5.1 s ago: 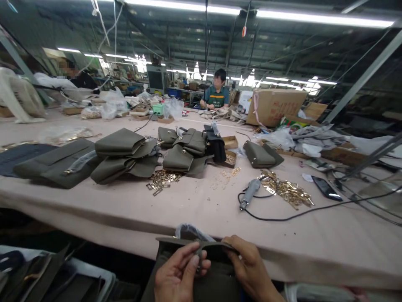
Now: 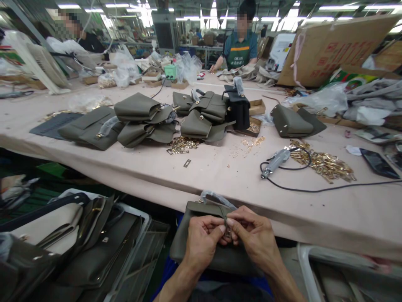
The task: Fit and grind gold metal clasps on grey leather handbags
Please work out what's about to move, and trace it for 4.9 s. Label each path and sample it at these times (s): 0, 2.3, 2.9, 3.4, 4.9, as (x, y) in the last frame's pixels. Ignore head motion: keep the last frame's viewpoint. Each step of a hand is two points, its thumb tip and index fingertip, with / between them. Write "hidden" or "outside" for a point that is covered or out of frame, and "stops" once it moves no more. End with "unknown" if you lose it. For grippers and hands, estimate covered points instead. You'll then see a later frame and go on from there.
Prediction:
grey leather handbag: (214, 242) (198, 250) (217, 247) (221, 249) (214, 233)
gold metal clasp: (227, 232) hidden (225, 215) (224, 212) (223, 206)
left hand: (231, 225)/(232, 226) (220, 211)/(222, 216) (220, 209)/(225, 216) (221, 219)/(225, 214) (226, 206)/(225, 209)

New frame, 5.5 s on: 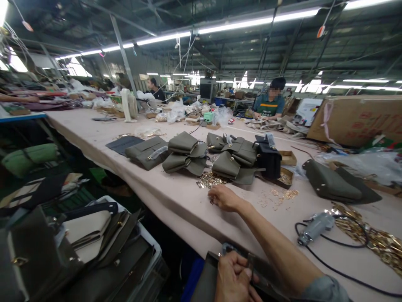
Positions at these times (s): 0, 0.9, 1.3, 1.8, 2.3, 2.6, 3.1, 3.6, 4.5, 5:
grey leather handbag: (229, 287) (234, 294) outside outside outside outside outside outside (251, 293) (247, 293)
grey corded rotary tool: (317, 227) (317, 227) (317, 227) (317, 227) (317, 227) (317, 227) (317, 227) (317, 227) (320, 225) (335, 232)
gold metal clasp: hidden hidden (248, 258) (249, 265) (252, 265) (254, 260) (257, 258) (255, 261) (253, 257) (252, 259)
small slotted metal plate: (215, 203) (216, 210) (252, 244) (250, 259) (252, 264) (254, 259) (256, 257) (254, 260) (252, 256) (251, 258)
left hand: (252, 267)/(244, 265) (249, 264)/(249, 264) (248, 258)/(252, 255) (252, 260)/(259, 263) (252, 265)/(259, 264) (256, 269)/(259, 261) (257, 268)/(261, 259) (260, 260)/(255, 265) (258, 259)/(256, 270) (256, 259)/(255, 271)
right hand: (216, 200)/(211, 199) (223, 209)/(218, 210) (254, 241)/(251, 235) (253, 251)/(251, 251) (257, 262)/(250, 253) (258, 261)/(252, 257) (260, 259)/(253, 256) (259, 263)/(251, 260) (312, 216)/(323, 222) (323, 214)/(330, 217)

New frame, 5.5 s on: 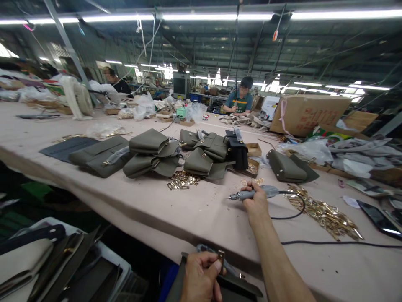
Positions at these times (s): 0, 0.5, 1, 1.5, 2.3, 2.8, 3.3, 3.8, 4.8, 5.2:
grey leather handbag: (217, 289) (216, 285) (217, 284) (217, 284) (218, 286) (218, 285) outside outside outside outside
grey corded rotary tool: (256, 194) (245, 192) (242, 192) (242, 191) (243, 191) (244, 191) (279, 226) (272, 238) (278, 231) (344, 237)
right hand: (250, 180)/(254, 184) (238, 180)/(242, 183) (236, 179)/(241, 183) (237, 179)/(241, 183) (239, 178)/(241, 183) (241, 176)/(242, 182) (264, 208)/(270, 211) (249, 221)/(254, 223) (247, 222)/(250, 215) (329, 218)/(334, 220)

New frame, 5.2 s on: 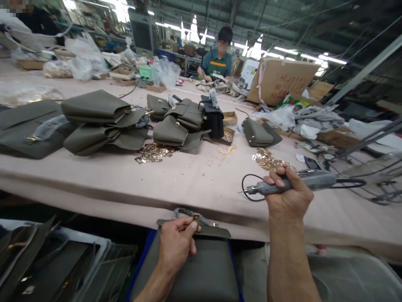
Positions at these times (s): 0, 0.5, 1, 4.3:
grey leather handbag: (190, 264) (191, 245) (188, 256) hidden
grey corded rotary tool: (292, 183) (271, 180) (260, 168) (228, 143)
left hand: (197, 220)/(198, 224) (200, 222)/(202, 214) (200, 220)/(201, 213) unknown
right hand: (284, 169)/(288, 171) (263, 166)/(266, 167) (250, 156)/(253, 157) (220, 131)/(224, 135)

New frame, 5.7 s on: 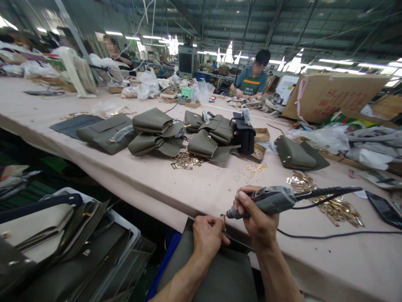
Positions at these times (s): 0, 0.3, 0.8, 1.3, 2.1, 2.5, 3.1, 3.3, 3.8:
grey leather handbag: (210, 268) (211, 268) (210, 269) (210, 269) (211, 269) (211, 270) (213, 261) stops
grey corded rotary tool: (263, 203) (264, 201) (267, 199) (268, 198) (269, 197) (272, 198) (270, 194) (272, 195) (276, 196)
right hand: (241, 194)/(245, 191) (242, 192)/(246, 190) (248, 188)/(251, 187) (252, 184)/(256, 186) (254, 184)/(257, 185) (256, 184)/(259, 186) (262, 180)/(265, 182) (264, 181)/(267, 183) (267, 183)/(270, 185)

